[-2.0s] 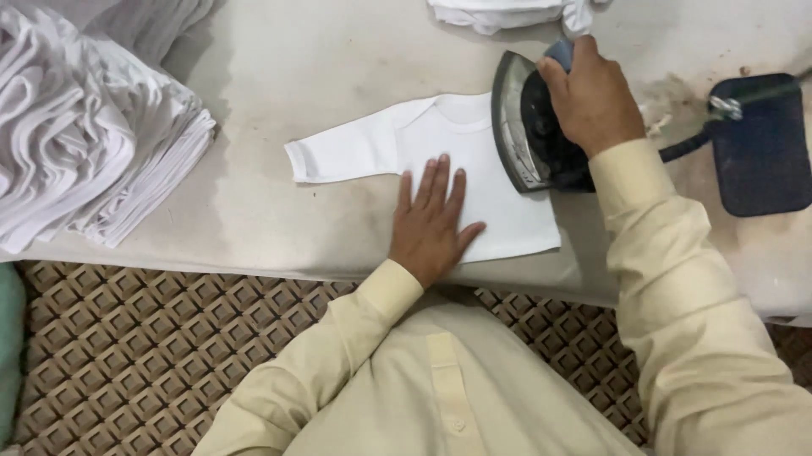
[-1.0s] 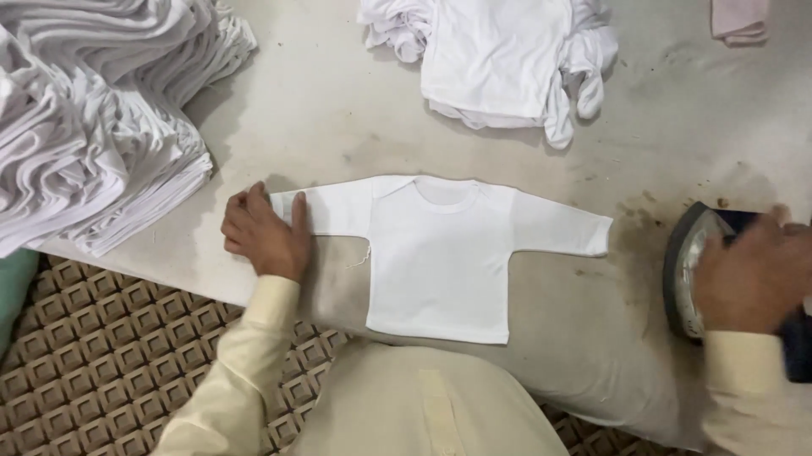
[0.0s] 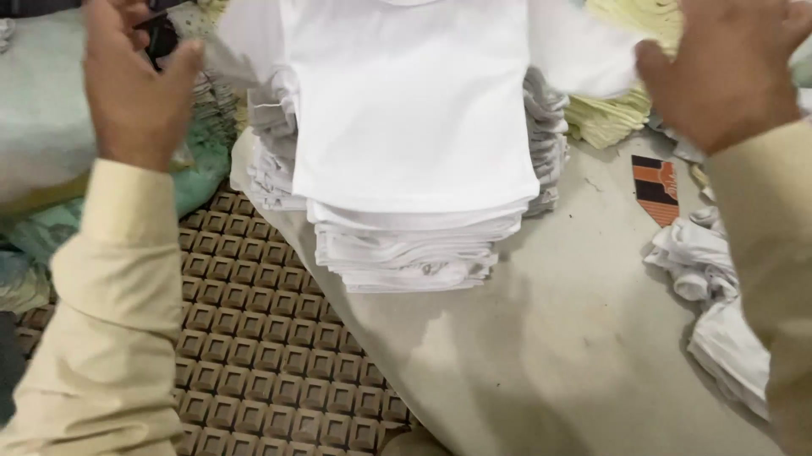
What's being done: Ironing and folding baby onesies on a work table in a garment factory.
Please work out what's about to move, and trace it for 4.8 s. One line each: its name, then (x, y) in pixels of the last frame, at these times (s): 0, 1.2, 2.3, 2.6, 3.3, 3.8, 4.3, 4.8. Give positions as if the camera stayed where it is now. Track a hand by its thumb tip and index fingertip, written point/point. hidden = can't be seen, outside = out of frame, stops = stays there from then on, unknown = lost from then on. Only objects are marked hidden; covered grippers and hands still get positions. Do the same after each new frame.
white long-sleeved baby shirt: (738, 348) (809, 328) outside outside outside outside outside outside
left hand: (200, 41)/(148, 8) outside/(487, 455) outside outside outside outside/(520, 432) outside outside
right hand: (637, 44)/(686, 5) (685, 352)/(707, 339) outside outside outside outside outside outside

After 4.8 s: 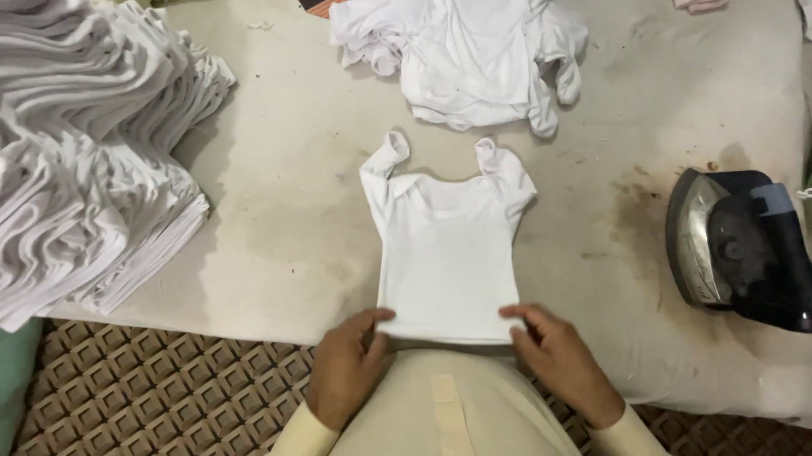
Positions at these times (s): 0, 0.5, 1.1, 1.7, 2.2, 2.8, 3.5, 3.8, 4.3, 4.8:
white long-sleeved baby shirt: (448, 256) (449, 264) (446, 266) (442, 273) (454, 259) (446, 264) (460, 265) (460, 264) (456, 266) (450, 256)
left hand: (380, 335)/(391, 316) (360, 157)/(357, 149) (287, 221)/(285, 229) (287, 239)/(260, 223) (418, 226)/(401, 191) (433, 308)/(436, 297) (474, 189)/(466, 201) (481, 190)/(475, 206) (475, 191)/(474, 185) (522, 233)/(505, 189)
right hand: (514, 338)/(502, 318) (534, 159)/(521, 134) (412, 208)/(405, 192) (410, 219)/(403, 198) (388, 360)/(398, 336) (528, 319)/(524, 292) (621, 192)/(653, 184) (627, 186)/(656, 193) (623, 213)/(631, 190) (616, 225)/(617, 206)

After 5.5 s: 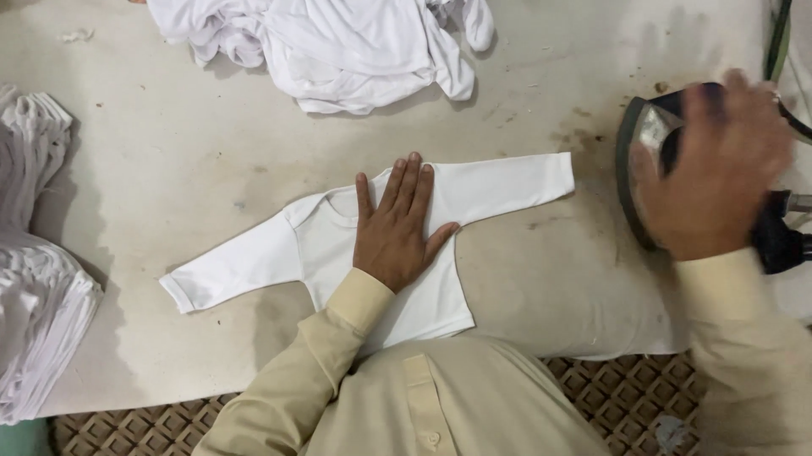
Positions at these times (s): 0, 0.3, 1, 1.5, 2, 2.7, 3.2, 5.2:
steam iron: (691, 177) (650, 187) (418, 181) (366, 216) (269, 253) (350, 307) (341, 271) hidden
white long-sleeved baby shirt: (383, 260) (383, 260) (383, 260) (356, 284) (328, 308) (328, 308) (328, 308) outside
left hand: (458, 225)/(427, 167) (454, 227)/(423, 169) (350, 234)/(315, 198) (176, 297)/(177, 288) (160, 319)/(139, 290) (132, 328)/(117, 325) (134, 325)/(119, 323) outside
right hand: (636, 149)/(694, 91) (649, 185)/(670, 145) (362, 156)/(394, 140) (320, 232)/(321, 199) (208, 300)/(206, 260) (290, 343)/(301, 294) (286, 282)/(307, 248) unknown

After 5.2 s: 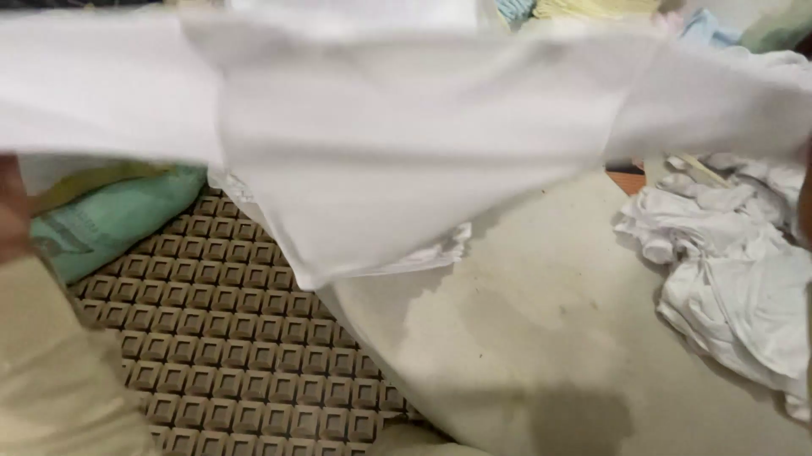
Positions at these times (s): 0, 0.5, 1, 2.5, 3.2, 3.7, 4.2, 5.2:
white long-sleeved baby shirt: (412, 139) (364, 95) (391, 137) (391, 137) (391, 137) (391, 137) (391, 137) hidden
white long-sleeved baby shirt: hidden hidden (769, 301) (773, 318) outside outside outside outside
left hand: (13, 173)/(2, 152) (238, 61)/(266, 75) unknown

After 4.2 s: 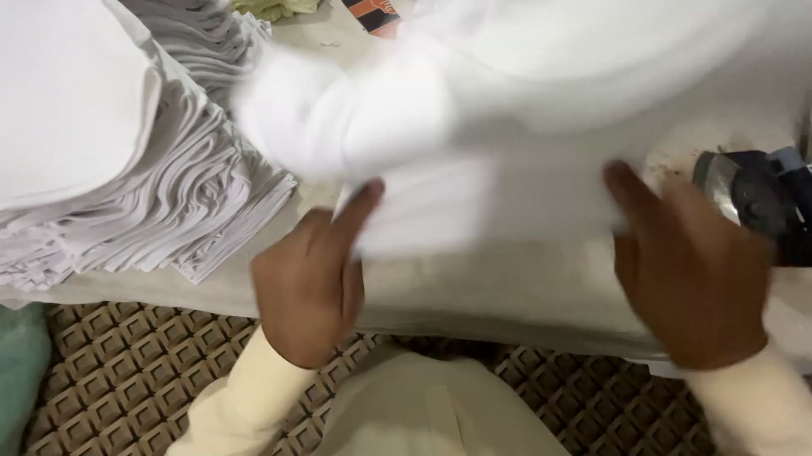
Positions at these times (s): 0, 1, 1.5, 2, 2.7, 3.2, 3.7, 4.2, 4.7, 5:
white long-sleeved baby shirt: (507, 139) (516, 228) (518, 225) (508, 229) (506, 228) (508, 220) (510, 232) (513, 235) (523, 228) (515, 234)
left hand: (353, 259)/(341, 300) (460, 304)/(465, 290) (359, 203)/(352, 204) (363, 201)/(354, 217) (369, 206)/(346, 201) (430, 206)/(407, 169) (513, 291)/(503, 242) (520, 189)/(527, 173) (520, 166)/(517, 176) (515, 175)/(518, 173)
right hand: (671, 205)/(677, 198) (587, 302)/(572, 283) (630, 175)/(632, 155) (484, 197)/(491, 187) (482, 190)/(467, 174) (477, 271)/(474, 260) (524, 304)/(518, 291) (639, 195)/(649, 177) (650, 190)/(651, 163) (648, 200)/(641, 174)

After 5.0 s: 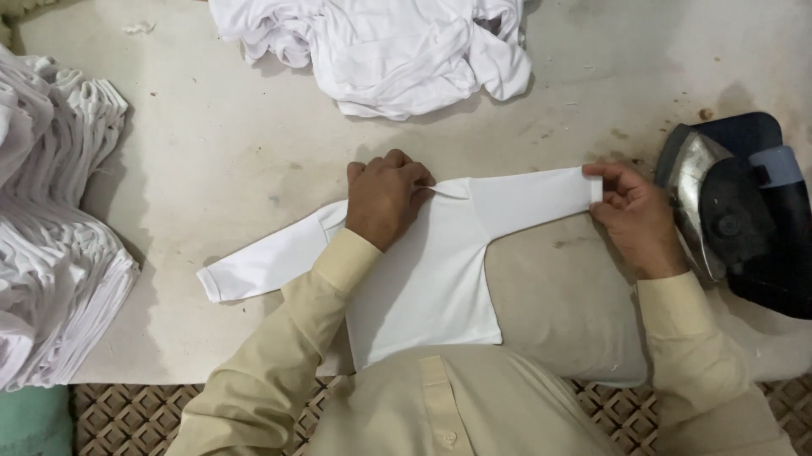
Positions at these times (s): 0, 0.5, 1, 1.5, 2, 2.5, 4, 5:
steam iron: (736, 215) (736, 215) (736, 215) (670, 210) (449, 209) (367, 223) (403, 367) (725, 207)
white long-sleeved baby shirt: (421, 272) (409, 264) (407, 271) (407, 271) (407, 271) (405, 282) stops
left hand: (421, 190)/(426, 185) (483, 233)/(464, 185) (490, 237)/(465, 182) (485, 236)/(459, 180) (237, 284)/(194, 272) (204, 305)/(203, 286) (201, 306)/(174, 298) (205, 289)/(178, 286)
right hand: (592, 207)/(585, 172) (576, 206)/(583, 174) (546, 212)/(582, 166) (671, 211)/(686, 169) (422, 197)/(434, 162) (347, 250)/(334, 216) (370, 410)/(374, 365) (771, 140)/(766, 153)

